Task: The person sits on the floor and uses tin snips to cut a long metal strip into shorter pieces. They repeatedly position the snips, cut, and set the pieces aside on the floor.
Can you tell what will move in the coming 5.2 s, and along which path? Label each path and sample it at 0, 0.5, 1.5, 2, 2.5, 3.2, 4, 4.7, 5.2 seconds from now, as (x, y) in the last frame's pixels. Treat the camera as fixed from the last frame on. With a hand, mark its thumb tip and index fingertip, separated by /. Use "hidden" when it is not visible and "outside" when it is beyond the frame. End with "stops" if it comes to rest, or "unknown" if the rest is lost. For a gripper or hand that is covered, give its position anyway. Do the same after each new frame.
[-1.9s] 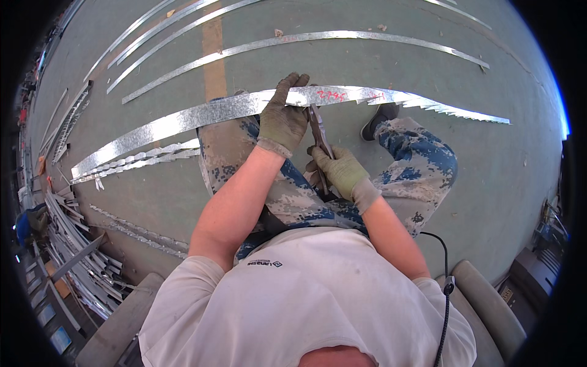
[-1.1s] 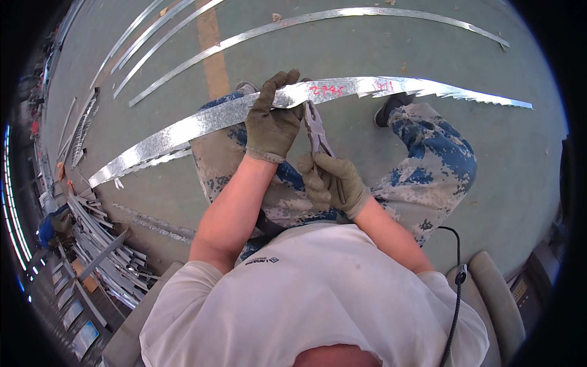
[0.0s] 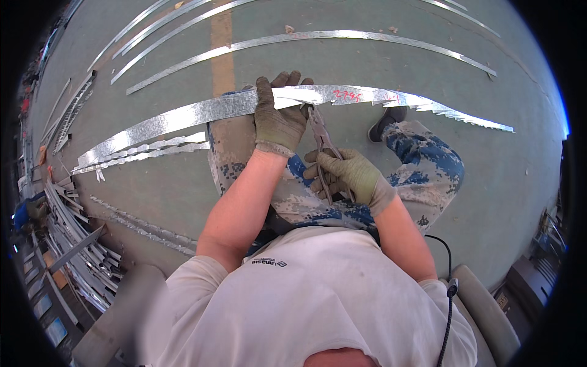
notched metal strip with red writing: (305, 95) (305, 95) (315, 90) (313, 92) (310, 91) (317, 92) (314, 91) stops
metal snips (pliers): (324, 142) (323, 141) (316, 143) (328, 136) (333, 134) (330, 137) (354, 134) (343, 126) (342, 124)
left hand: (259, 79)/(285, 76) (264, 79)/(286, 78) (265, 73)/(287, 77) (274, 76)/(291, 77) (271, 78)/(290, 76) (270, 77)/(290, 79) (281, 75)/(298, 75) stops
right hand: (319, 154)/(309, 160) (317, 150)/(311, 159) (318, 156)/(298, 162) (322, 144)/(312, 150) (328, 143)/(319, 152) (327, 145)/(313, 154) (349, 150)/(337, 147) (349, 139)/(325, 143) (348, 130)/(324, 141)

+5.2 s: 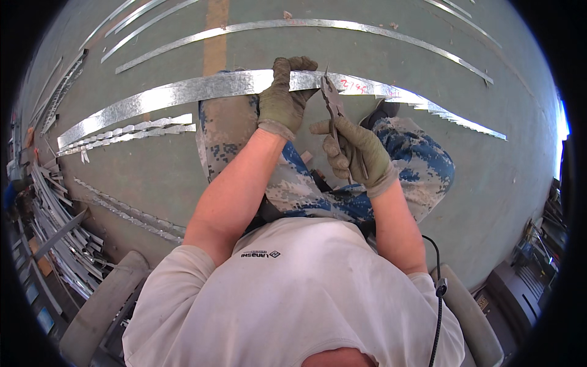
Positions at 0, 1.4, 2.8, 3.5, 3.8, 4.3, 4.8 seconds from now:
metal snips (pliers): (337, 114) (337, 114) (343, 127) (329, 127) (329, 128) (326, 125) (316, 124)
left hand: (281, 59)/(297, 62) (284, 57)/(302, 60) (279, 61)/(295, 60) (275, 63)/(293, 61) (288, 79)/(301, 83) (315, 71)/(290, 77) (317, 72)/(287, 78)
right hand: (343, 121)/(317, 130) (336, 129)/(322, 128) (336, 144)/(335, 142) (318, 137)/(311, 145) (317, 140)/(316, 146) (314, 140)/(313, 147) (307, 137)/(306, 147)

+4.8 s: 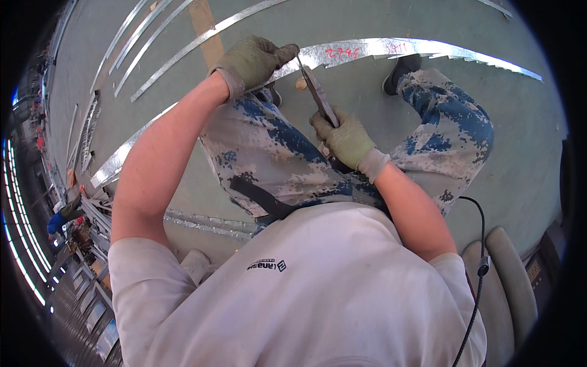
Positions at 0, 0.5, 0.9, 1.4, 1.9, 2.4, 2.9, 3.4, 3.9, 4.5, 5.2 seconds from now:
notched metal strip with red writing: (293, 62) (294, 61) (296, 62) (299, 61) (299, 59) (300, 64) (293, 58) (304, 56) (399, 33) (375, 47) (363, 54)
metal snips (pliers): (322, 103) (318, 95) (324, 112) (314, 106) (318, 100) (317, 106) (335, 106) (354, 62) (444, 57) (384, 99) (366, 99)
left hand: (299, 50)/(275, 65) (295, 49)/(271, 61) (301, 51)/(275, 65) (301, 51)/(276, 63) (299, 49)/(276, 65) (300, 54)/(278, 66) (256, 67)/(240, 51) (196, 118)/(185, 88) (274, 74)/(266, 34) (293, 80)/(287, 49) (285, 87)/(281, 56)
right hand: (314, 120)/(318, 129) (317, 107)/(317, 101) (318, 123)/(310, 126) (311, 111)/(291, 125) (325, 111)/(303, 129) (316, 115)/(293, 123) (328, 121)/(312, 119) (345, 64)/(326, 61) (442, 39)/(430, 36) (374, 105)/(367, 102) (359, 109)/(360, 107)

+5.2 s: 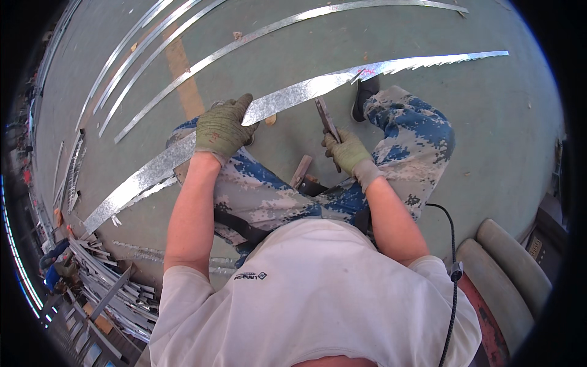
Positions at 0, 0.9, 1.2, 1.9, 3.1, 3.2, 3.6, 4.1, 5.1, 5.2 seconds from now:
metal snips (pliers): (329, 126) (325, 124) (325, 123) (322, 126) (308, 136) (308, 135) (310, 132) stops
left hand: (253, 125)/(247, 96) (250, 127)/(245, 99) (250, 126)/(244, 100) (240, 132)/(238, 104) (247, 125)/(244, 100) stops
right hand: (324, 136)/(325, 134) (321, 132)/(319, 134) (320, 131)/(319, 137) (318, 134)/(316, 145) (304, 146)/(300, 147) (304, 144)/(301, 145) (305, 138)/(304, 144) (303, 137)/(306, 147) (313, 129)/(293, 137) (312, 129)/(293, 137)

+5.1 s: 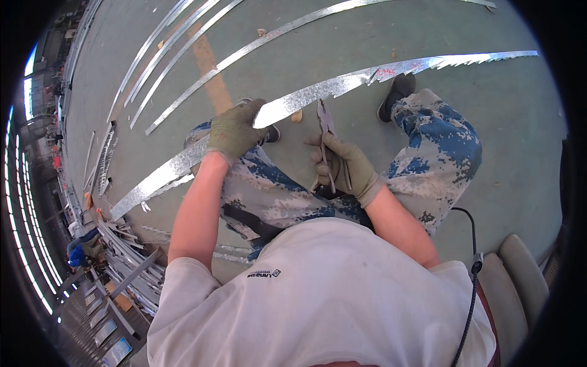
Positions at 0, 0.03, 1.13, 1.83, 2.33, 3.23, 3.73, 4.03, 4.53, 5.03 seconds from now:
notched metal strip with red writing: (336, 86) (336, 86) (331, 88) (322, 93) (318, 95) (320, 96) (319, 95) (318, 95) (324, 96) (316, 94)
metal snips (pliers): (328, 135) (328, 135) (344, 126) (310, 147) (306, 145) (303, 152) (300, 153) (298, 152) (300, 151) (308, 148)
left hand: (265, 128)/(264, 104) (266, 127)/(265, 105) (268, 124)/(266, 109) (267, 113)/(268, 102) (269, 112)/(269, 103) (267, 113)/(269, 105) (262, 117)/(265, 107) (263, 116)/(266, 106) (268, 116)/(265, 105) (245, 141)/(238, 110)
right hand: (330, 135)/(309, 142) (328, 135)/(309, 142) (336, 127)/(340, 127) (307, 160)/(311, 164) (303, 157)/(305, 159) (296, 164)/(299, 172) (296, 168)/(298, 178) (301, 166)/(289, 178) (304, 160)/(288, 172) (316, 155)/(295, 165)

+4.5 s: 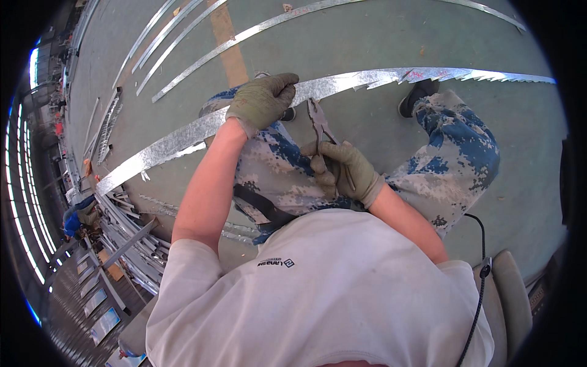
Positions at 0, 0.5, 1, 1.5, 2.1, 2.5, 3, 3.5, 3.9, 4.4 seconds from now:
notched metal strip with red writing: (353, 80) (347, 76) (372, 71) (372, 72) (367, 73) (367, 73) (367, 72) (368, 71) (376, 69) (375, 69)
metal snips (pliers): (323, 132) (333, 131) (367, 117) (370, 108) (351, 118) (352, 116) (351, 117) (348, 117) stops
left hand: (292, 91)/(290, 80) (264, 114)/(261, 82) (308, 93)/(311, 67) (311, 95)/(313, 72) (318, 93)/(314, 70) (315, 92)/(311, 71) (314, 94)/(309, 74) (309, 83)/(307, 71) (299, 82)/(299, 73) (305, 80)/(302, 71)
right hand: (326, 142)/(308, 152) (340, 139)/(317, 146) (367, 124)/(348, 125) (365, 123)/(368, 122) (344, 127)/(345, 134) (345, 123)/(344, 130) (345, 126)/(345, 127) (343, 127)/(340, 134) (352, 127)/(333, 136) (344, 124)/(323, 129)

